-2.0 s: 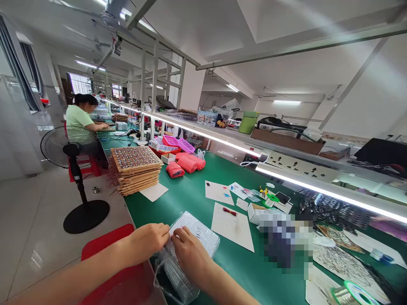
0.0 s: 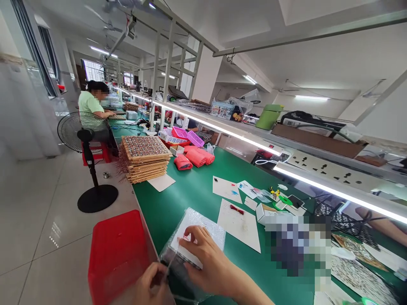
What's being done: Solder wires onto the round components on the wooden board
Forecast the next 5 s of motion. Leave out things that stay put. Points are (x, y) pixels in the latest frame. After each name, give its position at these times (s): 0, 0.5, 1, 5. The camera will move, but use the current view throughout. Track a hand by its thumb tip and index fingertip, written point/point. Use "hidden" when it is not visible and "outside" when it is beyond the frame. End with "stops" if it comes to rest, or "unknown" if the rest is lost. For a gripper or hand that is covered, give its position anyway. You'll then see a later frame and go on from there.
stack of component trays with white label: (194, 252) (199, 260) (202, 262) (195, 255)
clear plastic wrap: (168, 269) (174, 300) (173, 272) hidden
left hand: (170, 274)/(168, 277) (173, 304)/(170, 298) outside unknown
right hand: (192, 265)/(177, 247) (213, 280)/(189, 279) (173, 301)/(167, 294) unknown

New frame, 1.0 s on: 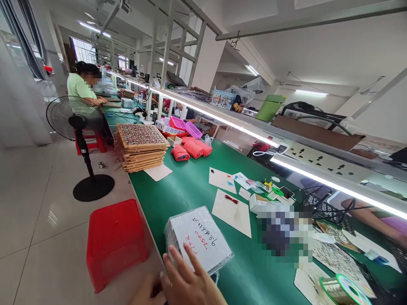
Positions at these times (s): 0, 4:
stack of component trays with white label: (197, 246) (191, 239)

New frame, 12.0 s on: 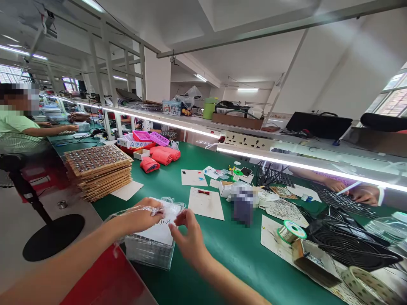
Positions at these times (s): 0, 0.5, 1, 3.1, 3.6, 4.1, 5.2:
stack of component trays with white label: (153, 237) (153, 231) (154, 231) (154, 231) (154, 231) (151, 231) (142, 230)
clear plastic wrap: hidden (156, 178) (157, 184) hidden hidden hidden (105, 265)
right hand: (169, 226)/(176, 223) (168, 250)/(164, 246) (170, 241)/(169, 235) unknown

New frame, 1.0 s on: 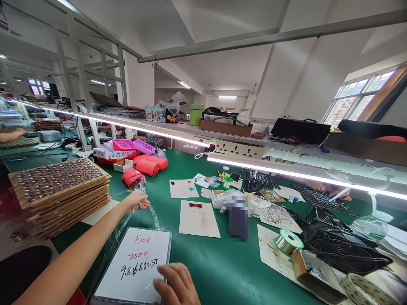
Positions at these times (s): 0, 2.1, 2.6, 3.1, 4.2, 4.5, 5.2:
stack of component trays with white label: (135, 271) (135, 271) (135, 271) (131, 275) (114, 286) stops
clear plastic wrap: (141, 202) hidden hidden hidden outside outside (88, 275)

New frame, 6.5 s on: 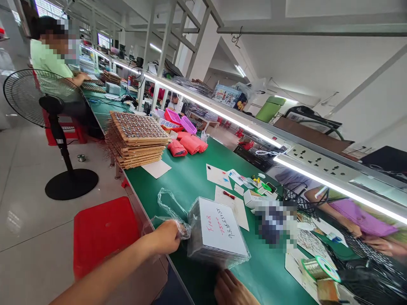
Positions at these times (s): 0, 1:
right hand: (217, 285)/(214, 293) (184, 275)/(187, 266)

